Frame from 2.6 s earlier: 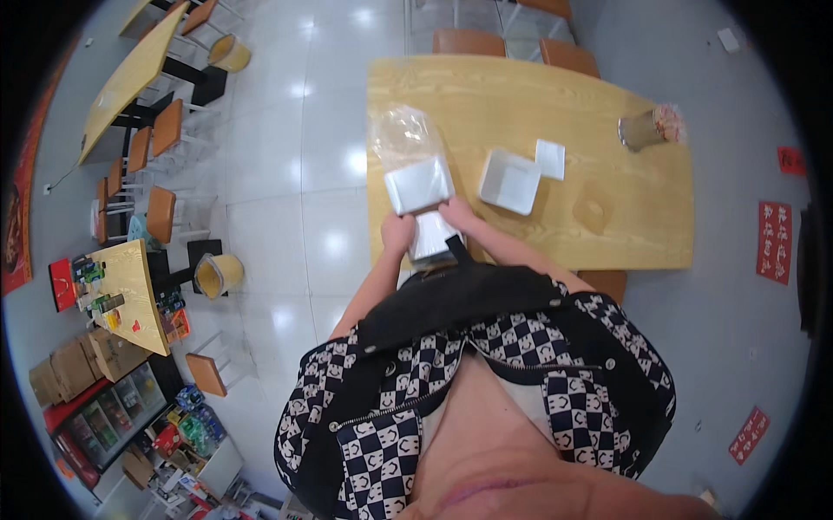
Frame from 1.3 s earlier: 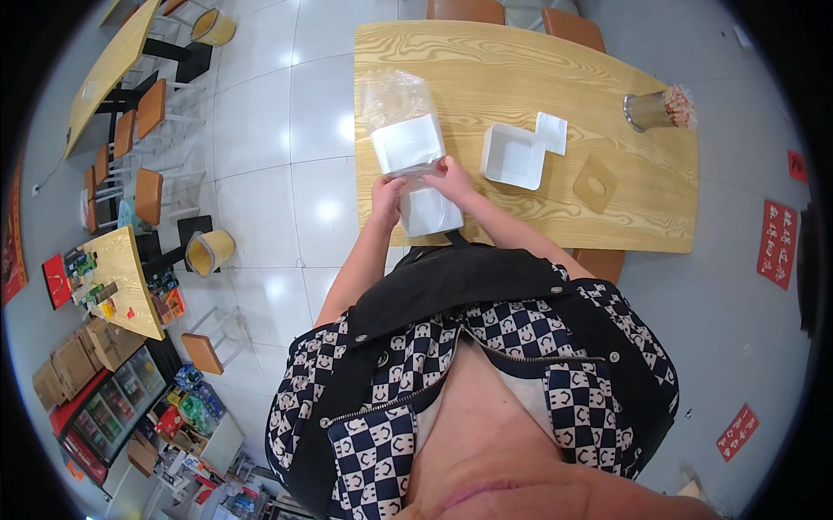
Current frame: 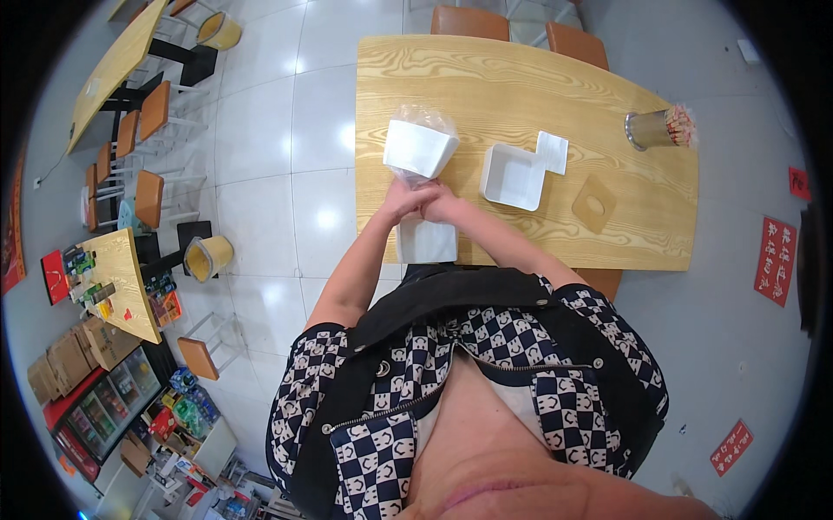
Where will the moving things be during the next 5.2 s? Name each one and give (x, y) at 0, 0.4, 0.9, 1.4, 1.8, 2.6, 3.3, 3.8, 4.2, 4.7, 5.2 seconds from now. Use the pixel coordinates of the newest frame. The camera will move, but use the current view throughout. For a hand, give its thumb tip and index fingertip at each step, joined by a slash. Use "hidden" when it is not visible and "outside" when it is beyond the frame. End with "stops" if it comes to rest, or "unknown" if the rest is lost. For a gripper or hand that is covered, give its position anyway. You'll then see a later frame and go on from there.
clear plastic bag of white napkins: (426, 237) (427, 238) (421, 230) (429, 229) (429, 227) (422, 222) (424, 217) (423, 219) (431, 216) (416, 172) (403, 163)
stack of white napkins: (419, 148) (418, 148) (426, 147) (427, 146) (431, 144) (426, 147) (425, 143) (423, 143) (422, 146) (454, 127) (464, 113)
left hand: (438, 187)/(424, 171) (415, 180)/(409, 180) (414, 184)/(405, 174) (428, 174)/(391, 145) (423, 163)/(407, 152) (401, 153)/(399, 156) (408, 149)/(393, 124) (406, 145)/(403, 145) (386, 138)/(389, 141) (392, 93)/(382, 84) (461, 135)/(451, 129)
right hand: (411, 211)/(410, 191) (434, 203)/(431, 191) (427, 131)/(432, 110) (423, 127)/(430, 113) (432, 147)/(433, 98) (457, 168)/(412, 129) (455, 166)/(412, 131) (450, 169)/(407, 128) (440, 174)/(413, 134) (459, 152)/(454, 102) (464, 140)/(481, 90)

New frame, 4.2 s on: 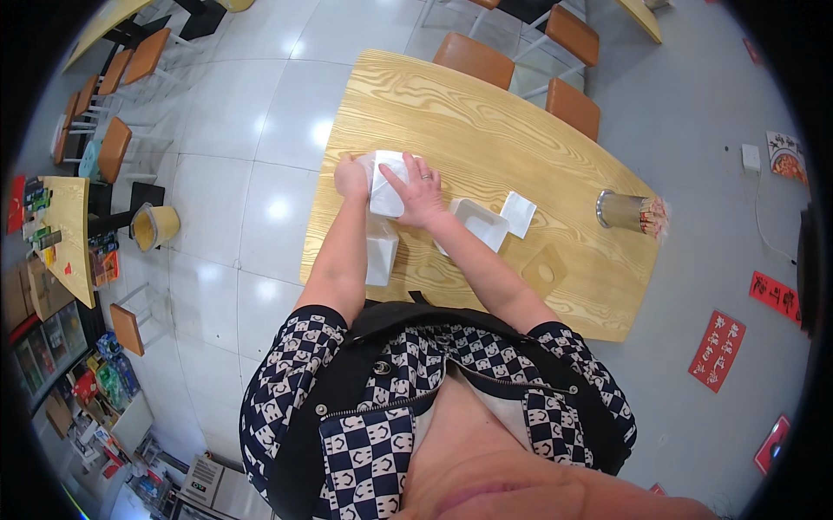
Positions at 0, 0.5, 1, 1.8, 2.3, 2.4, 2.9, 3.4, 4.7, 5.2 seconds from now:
clear plastic bag of white napkins: (379, 251) (375, 204) (364, 194) stops
stack of white napkins: (388, 182) (425, 169) (439, 157) (385, 272) (387, 257) (387, 256) (387, 255) (394, 260) (409, 264) (459, 259)
left hand: (354, 161)/(357, 164) (375, 116)/(367, 103) (430, 180)/(423, 170) (374, 285)/(355, 259) (386, 280)/(360, 251) (386, 280)/(360, 250) (388, 281)/(365, 251) (380, 280)/(355, 254) (353, 258)/(341, 240) (349, 259)/(348, 248)
right hand: (398, 214)/(382, 168) (423, 196)/(434, 144) (432, 185)/(465, 138) (404, 289)/(421, 259) (390, 272)/(421, 249) (391, 271)/(420, 249) (388, 270)/(420, 249) (383, 276)/(416, 248) (416, 269)/(450, 242) (479, 267)/(482, 235)

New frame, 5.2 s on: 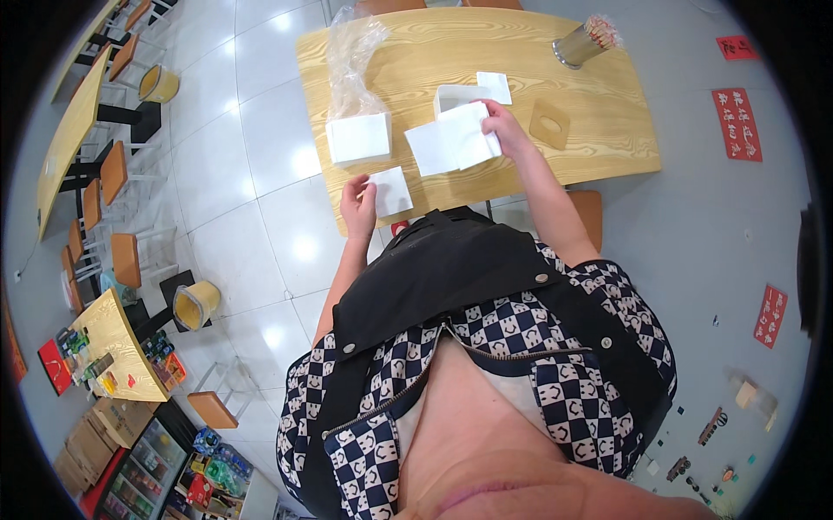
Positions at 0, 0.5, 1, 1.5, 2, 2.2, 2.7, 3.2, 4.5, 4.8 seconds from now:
stack of white napkins: (465, 136) (447, 123) (453, 117) (463, 134) (463, 140) (461, 137) (488, 119) (470, 129) stops
white square napkin box: (461, 101) (461, 101) (461, 101) (468, 130) stops
wooden lid with oval slot: (549, 125) (549, 125) (549, 125) (549, 125) (549, 125) (553, 137) (510, 117) (484, 128) (477, 121) (477, 121)
left hand: (372, 184)/(366, 177) (411, 128)/(404, 121) (422, 120)/(412, 103) (426, 129)/(424, 128) (439, 158)/(434, 157) (436, 152)/(428, 142) (446, 121)/(447, 122) (441, 114)/(448, 119) (441, 128)/(435, 124) (442, 126)/(437, 122)
right hand: (483, 127)/(469, 104) (464, 115)/(457, 109) (465, 126)/(463, 114) (491, 123)/(487, 117) (551, 153)/(553, 134) (543, 157)/(549, 144) (498, 154)/(500, 134) (478, 162)/(479, 145) (479, 117)/(483, 103) (479, 123)/(480, 99)

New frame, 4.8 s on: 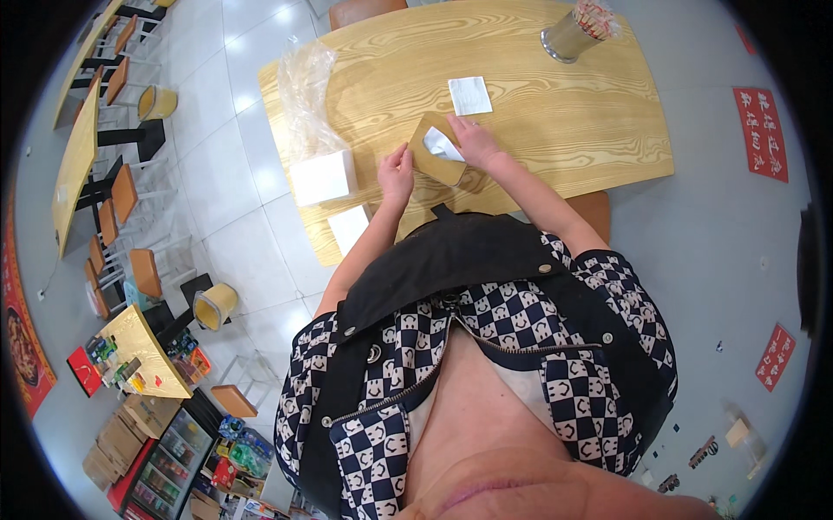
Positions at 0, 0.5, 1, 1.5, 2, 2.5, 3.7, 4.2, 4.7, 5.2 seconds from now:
clear plastic bag of white napkins: (321, 165) (321, 165) (321, 165) (321, 165) (321, 165) (321, 165) (311, 174) (176, 80) (230, 22) outside
thick stack of white napkins: (349, 227) (349, 227) (349, 227) (349, 227) (354, 230) (360, 229) (182, 267) (125, 207) (149, 66) outside
white square napkin box: (440, 151) (443, 157) (442, 157) (439, 156) outside stops
thin pile of white napkins: (470, 95) (470, 95) (470, 95) (470, 95) (467, 94) (462, 83) (291, 146) (181, 63) (232, 5) outside
left hand: (409, 152)/(406, 146) (413, 156)/(414, 149) (434, 170)/(412, 149) (418, 172)/(406, 160) (351, 228)/(343, 232) (364, 228)/(359, 231) (192, 263)/(196, 254) (134, 210)/(141, 204) (159, 66)/(167, 68) outside
right hand: (451, 143)/(450, 116) (456, 147)/(451, 121) (459, 146)/(455, 122) (458, 132)/(459, 118) (476, 103)/(490, 99) (470, 88)/(468, 80) (305, 137)/(310, 131) (194, 57)/(201, 53) outside outside

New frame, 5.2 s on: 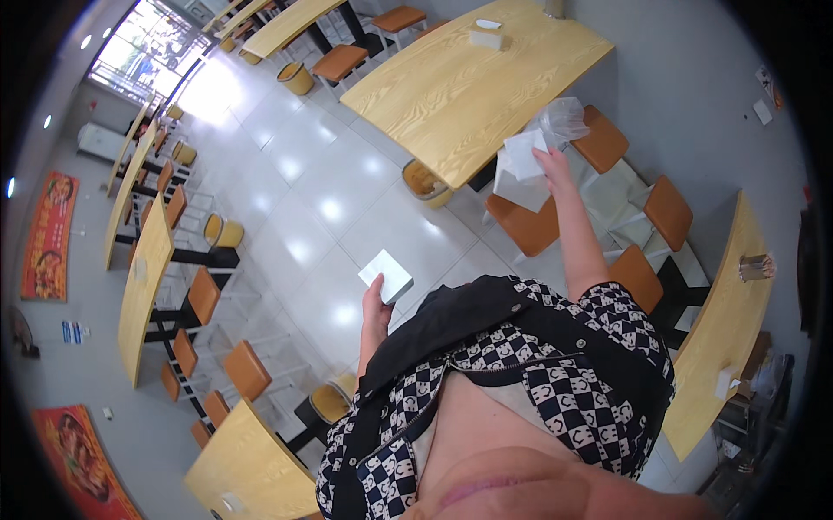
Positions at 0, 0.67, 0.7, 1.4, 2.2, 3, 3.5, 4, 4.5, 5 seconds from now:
clear plastic bag of white napkins: (523, 182) (507, 25) stops
thick stack of white napkins: (385, 277) (406, 62) (413, 67) (414, 50) stops
thin pile of white napkins: (526, 153) (466, 40) (467, 56) stops
white square napkin box: (488, 38) (488, 38) (488, 38) outside outside outside outside outside (414, 1) (421, 8)
wooden lid with oval slot: (488, 27) (488, 27) (488, 27) (490, 26) (424, 70) (419, 52) (429, 53) (477, 17) (478, 26) (478, 26)
small stack of rumpled white napkins: (488, 23) (488, 23) (488, 23) (494, 24) (422, 73) hidden hidden (427, 89) (431, 74) (435, 70)
left hand: (361, 251)/(367, 249) (405, 75)/(403, 81) (410, 76)/(408, 82) (378, 67)/(366, 71) (378, 18)/(409, 18) (366, 26)/(402, 24) (381, 34)/(415, 47) (379, 47)/(412, 48) (393, 41)/(416, 44) (401, 42)/(421, 48)
right hand: (524, 127)/(521, 126) (474, 51)/(480, 54) (473, 59)/(479, 63) (473, 4)/outside (416, 8)/outside (413, 31)/(403, 12) (394, 37)/(419, 43) (457, 22)/(471, 25) (434, 18)/(430, 16) (428, 49)/(424, 40)

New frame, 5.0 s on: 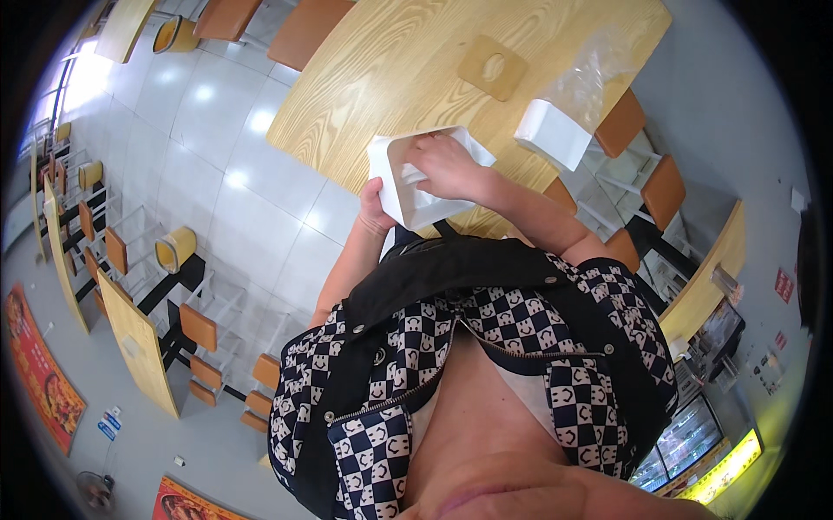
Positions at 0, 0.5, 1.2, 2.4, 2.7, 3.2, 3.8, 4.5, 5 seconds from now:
thick stack of white napkins: (394, 159) (394, 159) (394, 159) (388, 157) (431, 158) (451, 187) (441, 189) stops
thin pile of white napkins: (469, 158) (469, 158) (464, 149) (468, 104) stops
white square napkin box: (423, 178) (397, 186) (358, 224) (332, 250) (359, 224) (438, 177) (448, 185) stops
small stack of rumpled white napkins: (427, 182) (439, 103) (422, 71) stops
left hand: (377, 177)/(406, 156) (349, 195)/(384, 169) (318, 245)/(342, 217) (303, 270)/(327, 237) (328, 235)/(358, 208) (406, 172)/(426, 169) (408, 192)/(407, 184) (443, 215)/(449, 224) (417, 229)/(421, 230)
right hand: (423, 182)/(413, 159) (443, 117)/(437, 88) (472, 136)/(477, 126) (386, 153)/(394, 141) (443, 151)/(443, 138) (456, 182)/(451, 163) (448, 187)/(454, 168) (440, 154)/(437, 146) (448, 206)/(449, 198)

